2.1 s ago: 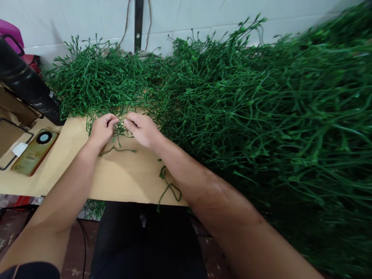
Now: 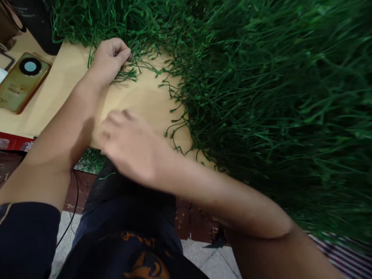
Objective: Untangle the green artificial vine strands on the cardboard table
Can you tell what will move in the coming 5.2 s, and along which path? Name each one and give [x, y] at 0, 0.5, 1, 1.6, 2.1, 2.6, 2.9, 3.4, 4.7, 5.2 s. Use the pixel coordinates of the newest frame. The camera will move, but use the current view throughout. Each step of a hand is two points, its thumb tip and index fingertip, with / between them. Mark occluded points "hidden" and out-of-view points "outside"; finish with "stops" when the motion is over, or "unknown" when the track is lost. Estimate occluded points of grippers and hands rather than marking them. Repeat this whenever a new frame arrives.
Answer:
small bunch of green vine strands: [124, 70] [119, 70] [125, 68] [131, 66] [132, 72] [110, 62] [130, 69] [136, 71] [135, 69] [138, 81]
single green vine strand: [108, 175] [115, 169] hidden hidden hidden hidden hidden hidden hidden hidden
single green vine strand: hidden hidden hidden hidden [146, 72] [149, 53] [175, 74] hidden hidden hidden
left hand: [127, 54]/[125, 62] [125, 55]/[123, 62] [127, 59]/[126, 65] [138, 62]/[134, 64] [136, 62]/[132, 68] [116, 51]/[117, 58] [137, 56]/[133, 64] [152, 53]/[146, 61] [158, 40]/[143, 53] [172, 41]/[156, 61]
right hand: [102, 145]/[106, 147] [124, 176]/[121, 175] [190, 193]/[185, 196] [151, 77]/[148, 67] [152, 70]/[155, 83] [175, 75]/[180, 102] [200, 71]/[187, 89] unknown

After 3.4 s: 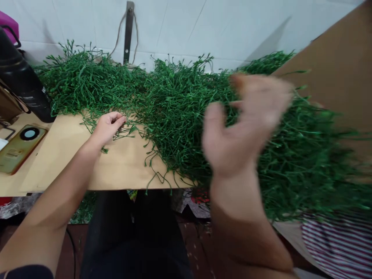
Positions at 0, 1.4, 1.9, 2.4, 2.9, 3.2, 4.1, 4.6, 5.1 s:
small bunch of green vine strands: [118, 129] [117, 128] [120, 134] [127, 134] [129, 129] [128, 133] [128, 134] [127, 134] [110, 130]
left hand: [126, 118]/[123, 123] [128, 113]/[121, 119] [135, 115]/[129, 123] [135, 123]/[126, 133] [133, 117]/[126, 116] [133, 122]/[129, 121] [132, 113]/[128, 121] [129, 112]/[127, 120] [113, 105]/[109, 116]

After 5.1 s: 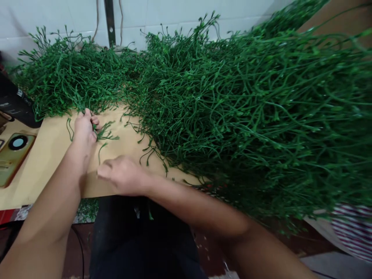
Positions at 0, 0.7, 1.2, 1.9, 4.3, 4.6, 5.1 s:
small bunch of green vine strands: [99, 130] [112, 139] [116, 139] [113, 138] [113, 143] [115, 144] [118, 140]
left hand: [96, 101]/[96, 114] [120, 116]/[114, 122] unknown
right hand: [105, 170]/[101, 169] [118, 130]/[119, 135] [119, 135]/[120, 141] [140, 113]/[146, 122] [173, 131]/[168, 130] [122, 129]/[130, 133] [130, 121]/[134, 125]

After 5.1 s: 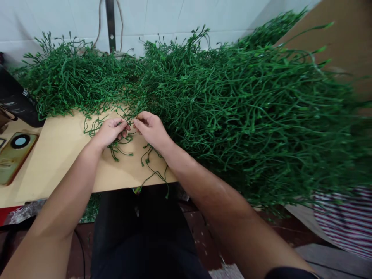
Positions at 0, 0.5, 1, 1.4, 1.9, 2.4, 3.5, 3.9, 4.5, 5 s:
left hand: [127, 123]/[128, 129] [124, 121]/[124, 127] [116, 118]/[117, 124] [122, 119]/[121, 127] [125, 117]/[122, 127] [122, 119]/[120, 126] [128, 116]/[125, 126] [138, 128]/[131, 130] [136, 122]/[127, 126] [134, 122]/[126, 127]
right hand: [132, 120]/[136, 124] [129, 118]/[133, 121] [125, 118]/[131, 129] [128, 121]/[132, 119] [126, 128]/[128, 132] [127, 135]/[135, 142] [156, 125]/[159, 135] [138, 131]/[140, 137] [131, 131]/[139, 122] [131, 129]/[134, 124]

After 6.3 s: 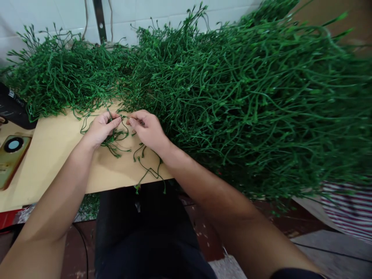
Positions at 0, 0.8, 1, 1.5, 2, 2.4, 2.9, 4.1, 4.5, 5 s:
small bunch of green vine strands: [115, 136] [119, 140] [114, 138] [98, 136] [108, 139] [111, 139] [110, 139] [109, 144] [109, 142] [103, 135]
left hand: [125, 119]/[118, 121] [127, 122]/[124, 129] [122, 117]/[120, 123] [94, 108]/[94, 114] [114, 114]/[111, 123] [121, 121]/[116, 122] [113, 109]/[117, 125] [122, 126]/[120, 134] [117, 126]/[113, 132] [106, 112]/[104, 120]
right hand: [129, 120]/[126, 124] [129, 126]/[130, 134] [128, 119]/[125, 125] [118, 148]/[121, 159] [218, 77]/[233, 41] [115, 126]/[117, 124] [128, 123]/[125, 125] [123, 123]/[123, 130] [118, 121]/[120, 125] [112, 109]/[111, 115]

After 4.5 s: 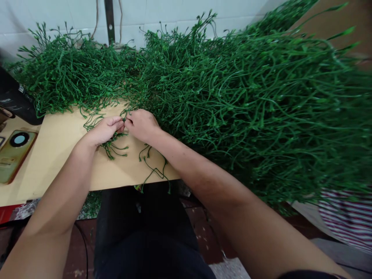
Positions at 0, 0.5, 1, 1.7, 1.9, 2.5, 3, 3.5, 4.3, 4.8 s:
small bunch of green vine strands: [115, 140] [110, 133] [113, 134] [116, 135] [115, 137] [114, 136] [107, 128] [105, 127] [118, 122] [118, 118]
left hand: [124, 124]/[120, 130] [115, 110]/[112, 118] [117, 110]/[114, 112] [126, 121]/[124, 123] [130, 130]/[125, 129] [124, 120]/[120, 122] [101, 97]/[101, 106] [78, 94]/[82, 101] [118, 110]/[115, 122] [114, 116]/[109, 122]
right hand: [125, 119]/[126, 124] [120, 107]/[118, 113] [118, 114]/[124, 120] [134, 107]/[139, 116] [135, 101]/[135, 109] unknown

